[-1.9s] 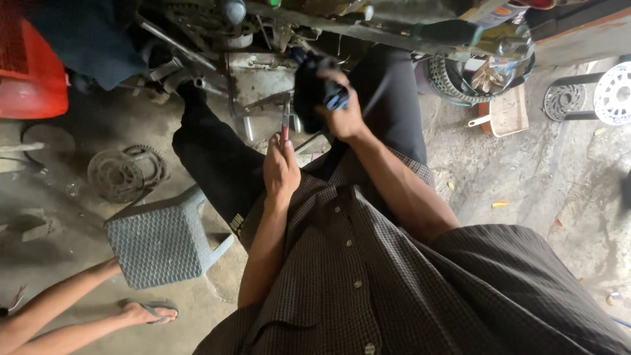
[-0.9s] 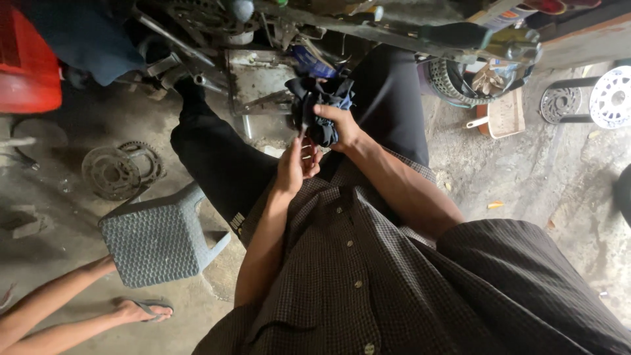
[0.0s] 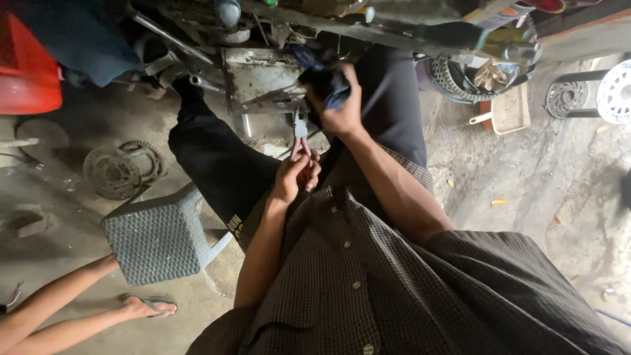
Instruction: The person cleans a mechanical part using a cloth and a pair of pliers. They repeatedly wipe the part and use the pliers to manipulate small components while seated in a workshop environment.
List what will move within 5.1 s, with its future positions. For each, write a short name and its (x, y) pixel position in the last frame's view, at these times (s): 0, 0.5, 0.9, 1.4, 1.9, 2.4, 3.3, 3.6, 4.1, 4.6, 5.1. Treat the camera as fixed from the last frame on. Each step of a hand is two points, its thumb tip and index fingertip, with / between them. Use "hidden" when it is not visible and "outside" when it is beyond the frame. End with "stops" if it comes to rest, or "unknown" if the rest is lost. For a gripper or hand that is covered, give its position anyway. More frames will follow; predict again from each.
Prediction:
red-handled pliers: (301, 141) (295, 140) (306, 145) (294, 146) (296, 135) (289, 130) (304, 144) (308, 144) (294, 157) (312, 148) (311, 142)
dark blue cloth: (324, 87) (309, 90) (315, 101) (299, 110) (315, 92) (327, 77) (309, 98) (336, 80) (299, 108) (312, 101) (319, 96)
left hand: (304, 152)/(307, 136) (281, 146)/(310, 160) (296, 144)/(310, 163) (301, 145)/(294, 146) (304, 145)/(285, 142) (294, 142)/(273, 136) (305, 144)/(311, 154) (298, 148)/(316, 163) (285, 142)/(303, 155) (295, 135)/(315, 150) (301, 139)/(316, 154)
right hand: (307, 87)/(324, 73) (298, 100)/(305, 78) (324, 76)/(305, 86) (297, 122)/(304, 97) (307, 106)/(314, 84) (315, 82)/(320, 70) (303, 98)/(305, 93) (339, 66)/(325, 73) (305, 108)/(296, 114) (301, 98)/(299, 96) (306, 88)/(305, 85)

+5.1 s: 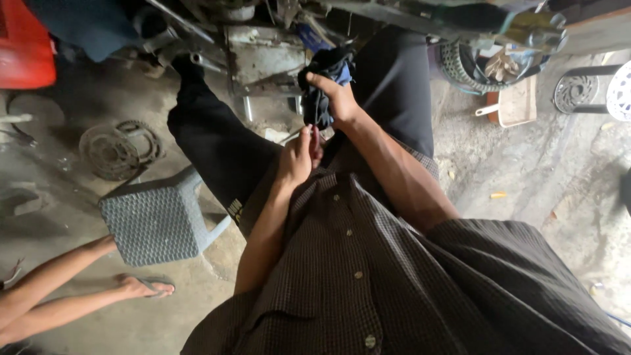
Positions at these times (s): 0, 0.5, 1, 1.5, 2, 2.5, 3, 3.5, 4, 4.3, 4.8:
red-handled pliers: (315, 133) (272, 129) (278, 127) (279, 133) (251, 113) (241, 133) (252, 128) (245, 160) hidden hidden hidden
dark blue cloth: (325, 85) (323, 68) (310, 71) (299, 83) (290, 66) (285, 74) (267, 89) (256, 139) (247, 151) (249, 144) (247, 150)
left hand: (306, 129)/(320, 145) (260, 136)/(284, 152) (261, 134)/(293, 147) (261, 125)/(283, 143) (258, 111)/(246, 116) (254, 129)/(235, 149) (252, 135)/(234, 127) (239, 153)/(226, 136) (224, 161)/(216, 156) (240, 160)/(225, 148) (233, 162)/(227, 150)
right hand: (313, 77)/(311, 74) (303, 68)/(311, 62) (295, 68)/(297, 64) (283, 59)/(271, 66) (276, 46)/(267, 52) (263, 81)/(269, 57) (265, 100)/(265, 66) (263, 158)/(245, 125) (266, 164)/(237, 130) (269, 155)/(240, 130) (270, 155)/(235, 128)

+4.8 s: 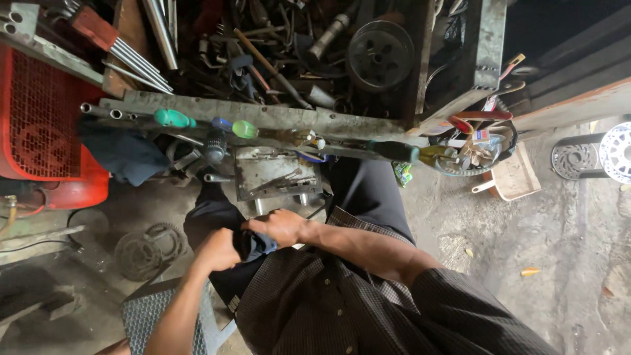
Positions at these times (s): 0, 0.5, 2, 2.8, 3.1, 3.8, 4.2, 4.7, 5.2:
red-handled pliers: hidden (230, 210) (270, 242) (225, 231) (229, 215) (231, 204) (258, 202) (258, 212) (272, 207)
dark blue cloth: (254, 244) (268, 219) (279, 199) (269, 197) (261, 204) (276, 206) (280, 191) (281, 190) (286, 190)
left hand: (243, 254)/(239, 243) (247, 209)/(246, 197) (260, 243)/(282, 254) (263, 225)/(252, 221) (256, 215)/(250, 215) (247, 206)/(223, 187) (262, 209)/(272, 228) (258, 214)/(278, 231) (276, 219)/(278, 226)
right hand: (274, 246)/(245, 226) (258, 234)/(256, 221) (270, 199)/(267, 199) (270, 193)/(264, 188) (269, 231)/(254, 187) (281, 198)/(272, 195) (281, 191)/(267, 190) (287, 183)/(276, 191) (271, 202)/(271, 194)

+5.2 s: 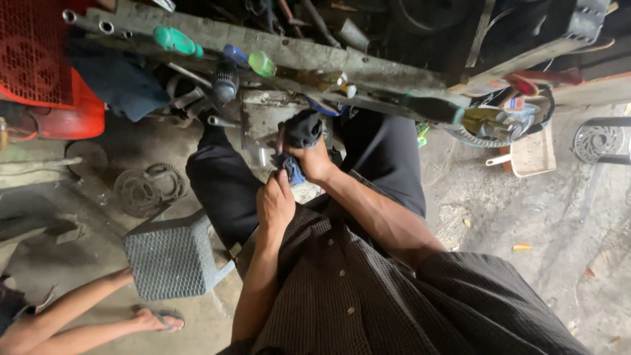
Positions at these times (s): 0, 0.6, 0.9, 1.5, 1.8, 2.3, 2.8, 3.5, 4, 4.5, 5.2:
red-handled pliers: (280, 158) (273, 172) (271, 183) (287, 173) (275, 166) (275, 173) (257, 161) (279, 175) (270, 185) (283, 185) (255, 173)
dark blue cloth: (299, 141) (288, 141) (284, 144) (298, 149) (292, 146) (304, 123) (282, 156) (295, 142) (276, 149) (281, 151) (277, 163)
left hand: (284, 172)/(285, 179) (275, 179)/(275, 184) (267, 191)/(271, 198) (279, 182)/(288, 204) (282, 179)/(287, 183) (269, 185)/(281, 200) (259, 177)/(282, 196) (272, 170)/(288, 191) (274, 199)/(267, 181) (281, 189)/(277, 208) (257, 185)/(275, 201)
right hand: (282, 152)/(282, 143) (280, 146)/(290, 123) (284, 153)/(287, 125) (292, 143)/(287, 160) (278, 144)/(278, 142) (293, 124)/(309, 102) (271, 171)/(270, 156) (284, 136)/(281, 137) (282, 156)/(292, 122) (272, 161)/(275, 136) (266, 167)/(265, 160)

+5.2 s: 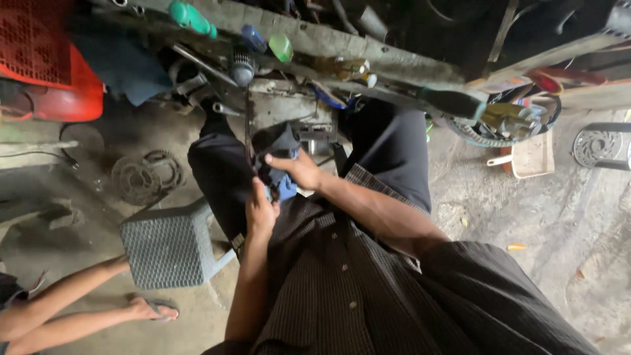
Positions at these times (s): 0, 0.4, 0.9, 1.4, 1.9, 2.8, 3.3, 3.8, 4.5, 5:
red-handled pliers: (253, 168) (270, 163) (282, 175) (287, 182) (272, 166) (262, 166) (278, 163) (278, 157) (296, 162) (259, 165)
dark blue cloth: (277, 158) (291, 142) (302, 126) (303, 127) (294, 135) (284, 143) (296, 129) (308, 125) (313, 121) (281, 147)
left hand: (256, 180)/(274, 197) (285, 189)/(276, 172) (276, 185)/(282, 208) (273, 194)/(277, 213) (269, 172)/(288, 180) (266, 166)/(279, 173) (270, 167)/(287, 183) (287, 165)/(282, 167) (300, 174)/(293, 177) (262, 170)/(253, 172)
right hand: (266, 161)/(265, 155) (279, 140)/(277, 136) (290, 129)/(294, 121) (296, 126)/(285, 141) (291, 132)/(279, 129) (270, 157)/(273, 145) (279, 138)/(282, 123) (297, 117)/(290, 116) (311, 101)/(312, 96) (277, 156)/(282, 121)

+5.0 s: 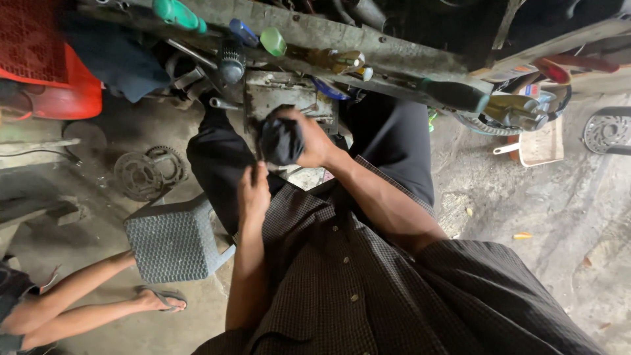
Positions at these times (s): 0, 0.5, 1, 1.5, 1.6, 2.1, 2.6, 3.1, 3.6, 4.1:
red-handled pliers: (259, 158) (234, 161) (261, 131) (266, 142) (266, 139) (281, 166) (283, 170) (299, 170) (295, 159) (297, 162)
dark blue cloth: (280, 139) (281, 142) (287, 137) (292, 135) (299, 122) (297, 132) (289, 132) (309, 139) (325, 142) (331, 136)
left hand: (262, 163)/(253, 166) (235, 152)/(243, 157) (258, 146)/(260, 142) (278, 160)/(271, 138) (282, 162)/(270, 138) (292, 174)/(286, 170) (285, 166)/(286, 157) (284, 159)/(299, 156) (277, 163)/(294, 157) (282, 167)/(298, 165)
right hand: (276, 149)/(280, 113) (274, 164)/(272, 139) (277, 145)/(275, 139) (292, 119)/(276, 128) (303, 103)/(280, 117) (286, 144)/(283, 130) (278, 145)/(278, 130) (318, 127)/(300, 134) (317, 157)/(311, 142) (340, 122)/(325, 117)

